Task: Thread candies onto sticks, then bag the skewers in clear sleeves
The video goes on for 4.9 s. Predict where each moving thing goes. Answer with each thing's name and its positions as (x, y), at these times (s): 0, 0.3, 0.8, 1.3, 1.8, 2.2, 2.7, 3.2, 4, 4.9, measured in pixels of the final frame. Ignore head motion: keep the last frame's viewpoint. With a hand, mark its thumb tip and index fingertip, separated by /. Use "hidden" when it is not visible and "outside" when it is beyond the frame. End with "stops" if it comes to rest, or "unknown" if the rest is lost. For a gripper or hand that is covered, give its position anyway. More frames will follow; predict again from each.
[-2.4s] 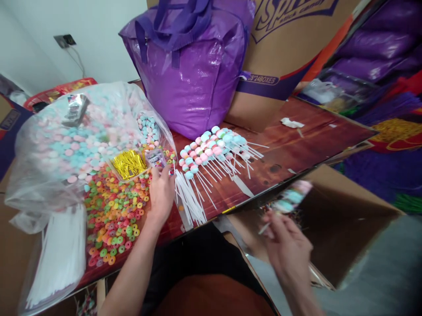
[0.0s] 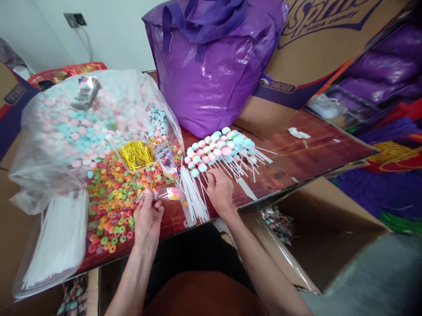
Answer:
pastel marshmallow skewer: (197, 162) (197, 187) (196, 200) (188, 205) (184, 205) (182, 207) (178, 206) (175, 203) (172, 204) (167, 193)
left hand: (152, 187)/(150, 193) (146, 184)/(146, 192) (152, 187)/(149, 190) (156, 190)/(155, 193) (165, 193)/(165, 192) (165, 191)/(166, 190) (164, 192)/(168, 192) (168, 193)/(170, 195) (163, 191)/(167, 192) (172, 194)/(177, 195)
right hand: (210, 174)/(205, 177) (218, 197)/(213, 200) (224, 209)/(218, 211) (211, 212)/(209, 218) (207, 214)/(203, 220) (202, 217)/(204, 229) (192, 218)/(194, 227) (192, 218)/(190, 227) (189, 216)/(187, 225) (182, 216)/(187, 231)

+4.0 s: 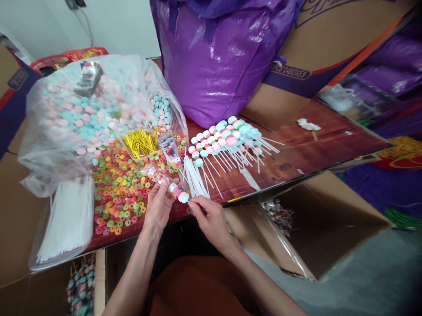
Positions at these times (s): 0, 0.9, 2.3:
clear printed sleeve: (169, 184) (170, 179) (141, 177)
pastel marshmallow skewer: (175, 190) (171, 180) (141, 180)
left hand: (167, 178)/(171, 180) (176, 180)/(181, 183) (140, 191)/(145, 192)
right hand: (193, 202)/(190, 211) (185, 202)/(190, 216) (163, 143)/(162, 148)

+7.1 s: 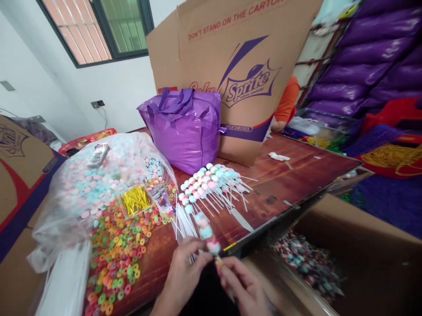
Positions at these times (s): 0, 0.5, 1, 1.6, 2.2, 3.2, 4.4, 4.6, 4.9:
clear printed sleeve: hidden (162, 195) (183, 230) (166, 244) (155, 234) (155, 233) (160, 233) stops
pastel marshmallow skewer: hidden (186, 203) (186, 203) (186, 203) (185, 203) (185, 239) stops
left hand: (206, 247)/(206, 249) (170, 205)/(175, 207) (176, 242)/(172, 237) (168, 240)/(168, 247) (151, 230)/(148, 238) (148, 228)/(149, 232) (153, 226)/(154, 229) stops
right hand: (222, 263)/(219, 269) (248, 248)/(244, 246) (181, 232)/(181, 242) (185, 234)/(194, 252) (197, 214)/(195, 217) (213, 249)/(209, 256) (213, 249)/(214, 262) (212, 250)/(213, 262) (209, 249)/(212, 263)

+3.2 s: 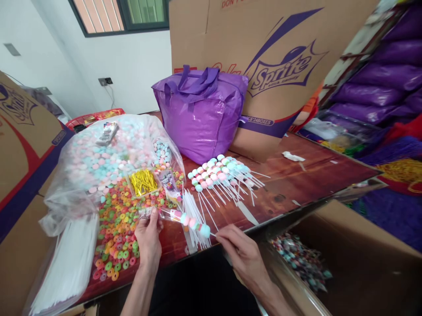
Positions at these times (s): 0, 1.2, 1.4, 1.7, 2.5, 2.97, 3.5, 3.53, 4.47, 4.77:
left hand: (157, 209)/(156, 213) (162, 208)/(161, 210) (162, 208)/(161, 210) (161, 208)/(161, 211) (162, 207)/(162, 211) (163, 207)/(164, 212) (162, 209)/(162, 213) (162, 209)/(162, 213) (162, 210)/(164, 211) (159, 208)/(162, 209)
right hand: (221, 236)/(216, 242) (221, 236)/(220, 247) (219, 236)/(218, 247) (216, 236)/(217, 248) (217, 239)/(218, 251) (219, 239)/(218, 248) (219, 247)/(216, 253) (219, 246)/(216, 254) (215, 241)/(213, 251) (218, 238)/(217, 246)

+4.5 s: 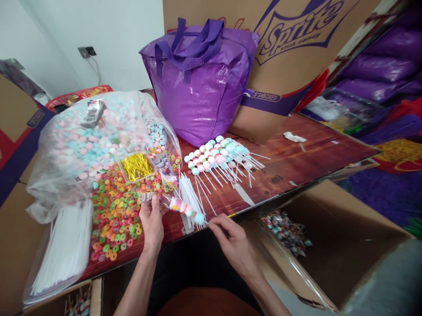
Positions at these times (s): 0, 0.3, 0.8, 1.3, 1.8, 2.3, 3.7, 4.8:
clear printed sleeve: (161, 199) (161, 201) (164, 204) (165, 206) (167, 207) (162, 204) (166, 207) (171, 197)
pastel marshmallow skewer: (189, 210) (192, 208) (194, 184) (184, 188) (185, 190) (196, 184) (186, 220) (183, 209)
left hand: (157, 195)/(160, 195) (154, 193)/(157, 194) (158, 196)/(159, 197) (162, 201)/(167, 198) (162, 201)/(164, 204) (155, 198)/(156, 202) (159, 196)/(162, 200) (178, 199)/(179, 200)
right hand: (211, 223)/(209, 231) (215, 219)/(214, 227) (184, 208)/(186, 211) (180, 208)/(184, 218) (181, 210)/(184, 219) (197, 200)/(191, 207) (206, 230)/(204, 239) (198, 228)/(191, 228)

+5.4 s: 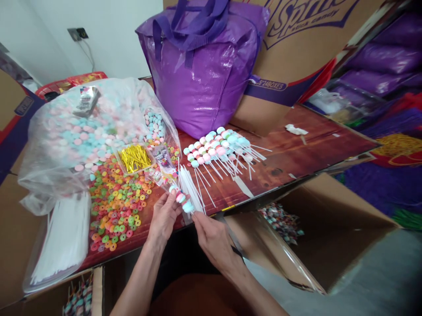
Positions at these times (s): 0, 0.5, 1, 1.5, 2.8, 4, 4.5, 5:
pastel marshmallow skewer: (181, 198) (183, 201) (182, 200) (184, 199) (182, 194) (178, 195) (176, 196) (174, 192)
left hand: (176, 191)/(177, 192) (174, 188)/(177, 193) (174, 189)/(177, 192) (176, 191)/(177, 193) (176, 190)/(183, 193) (176, 188)/(180, 192) (169, 187)/(175, 191) (172, 188)/(176, 190)
right hand: (197, 217)/(195, 228) (196, 215)/(195, 228) (195, 217)/(193, 229) (202, 212)/(197, 219) (198, 210)/(193, 219) (191, 209)/(188, 213) (193, 211)/(192, 222) (188, 208)/(185, 217)

